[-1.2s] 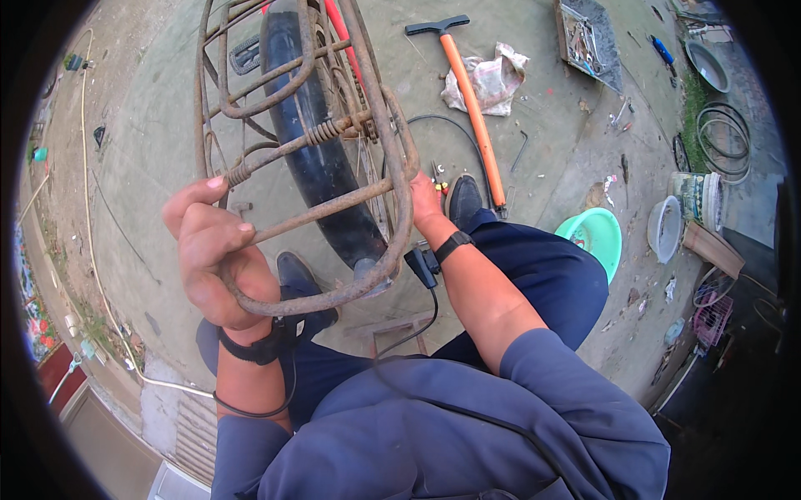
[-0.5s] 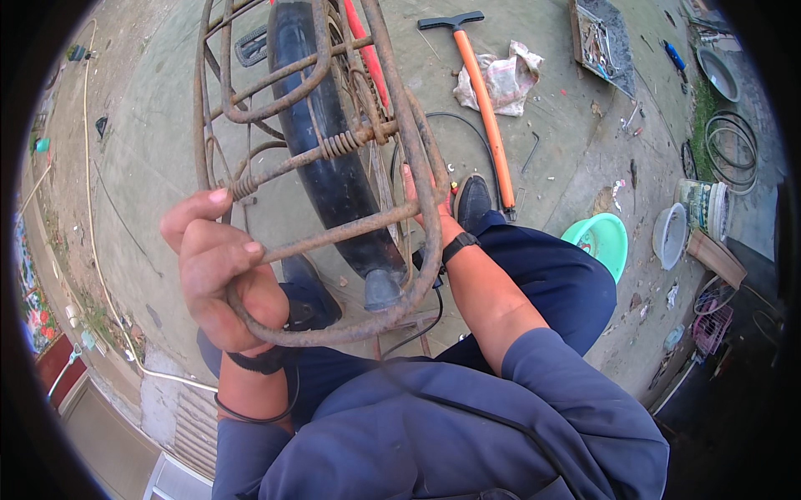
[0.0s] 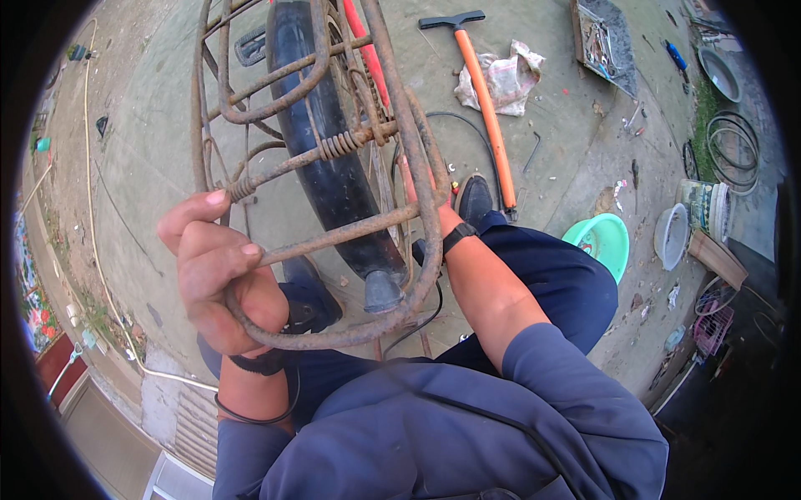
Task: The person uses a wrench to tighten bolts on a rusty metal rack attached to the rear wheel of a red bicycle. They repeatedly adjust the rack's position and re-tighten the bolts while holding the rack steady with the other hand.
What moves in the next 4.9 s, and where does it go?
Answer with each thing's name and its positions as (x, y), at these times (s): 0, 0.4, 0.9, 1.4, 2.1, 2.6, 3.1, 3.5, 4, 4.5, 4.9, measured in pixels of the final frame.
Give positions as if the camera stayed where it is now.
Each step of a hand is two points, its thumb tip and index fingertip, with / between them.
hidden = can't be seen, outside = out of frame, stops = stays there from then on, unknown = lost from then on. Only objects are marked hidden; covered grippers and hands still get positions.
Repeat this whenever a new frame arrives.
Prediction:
red bicycle with rusty rear rack: (325, 147) (320, 150) (319, 148) (294, 160) (321, 150) (321, 150) (322, 149) (322, 149) (322, 151) (311, 153) (306, 155)
left hand: (252, 267)/(250, 249) (253, 273)/(250, 248) (236, 277)/(252, 243) (213, 289)/(258, 236) (238, 290)/(257, 244) (263, 302)/(250, 245) (270, 303)/(244, 248) (266, 297)/(245, 248) (256, 260)/(246, 250) (226, 281)/(254, 241) (230, 279)/(255, 241)

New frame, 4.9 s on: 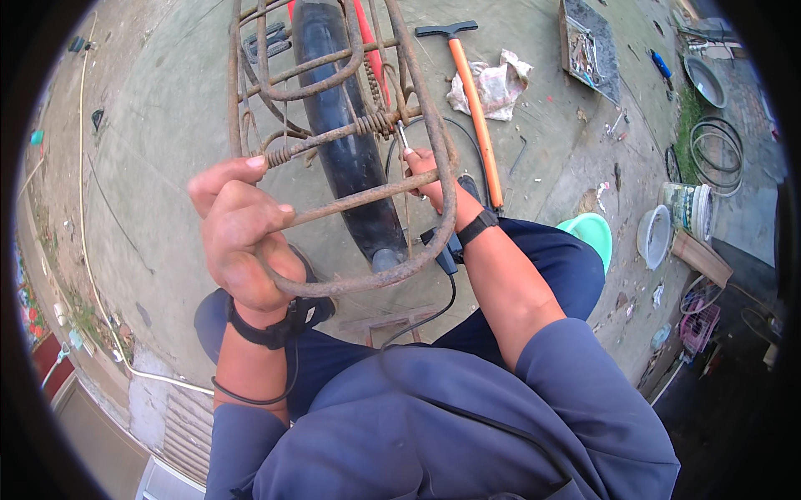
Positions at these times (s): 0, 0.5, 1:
red bicycle with rusty rear rack: (343, 130) (347, 129) (346, 157)
small silver wrench: (404, 139) (417, 144) (415, 207)
left hand: (261, 239)/(282, 209) (248, 246)/(283, 197) (220, 243)/(236, 199)
right hand: (405, 152)/(400, 162) (419, 163)/(414, 163) (417, 211)/(422, 215)

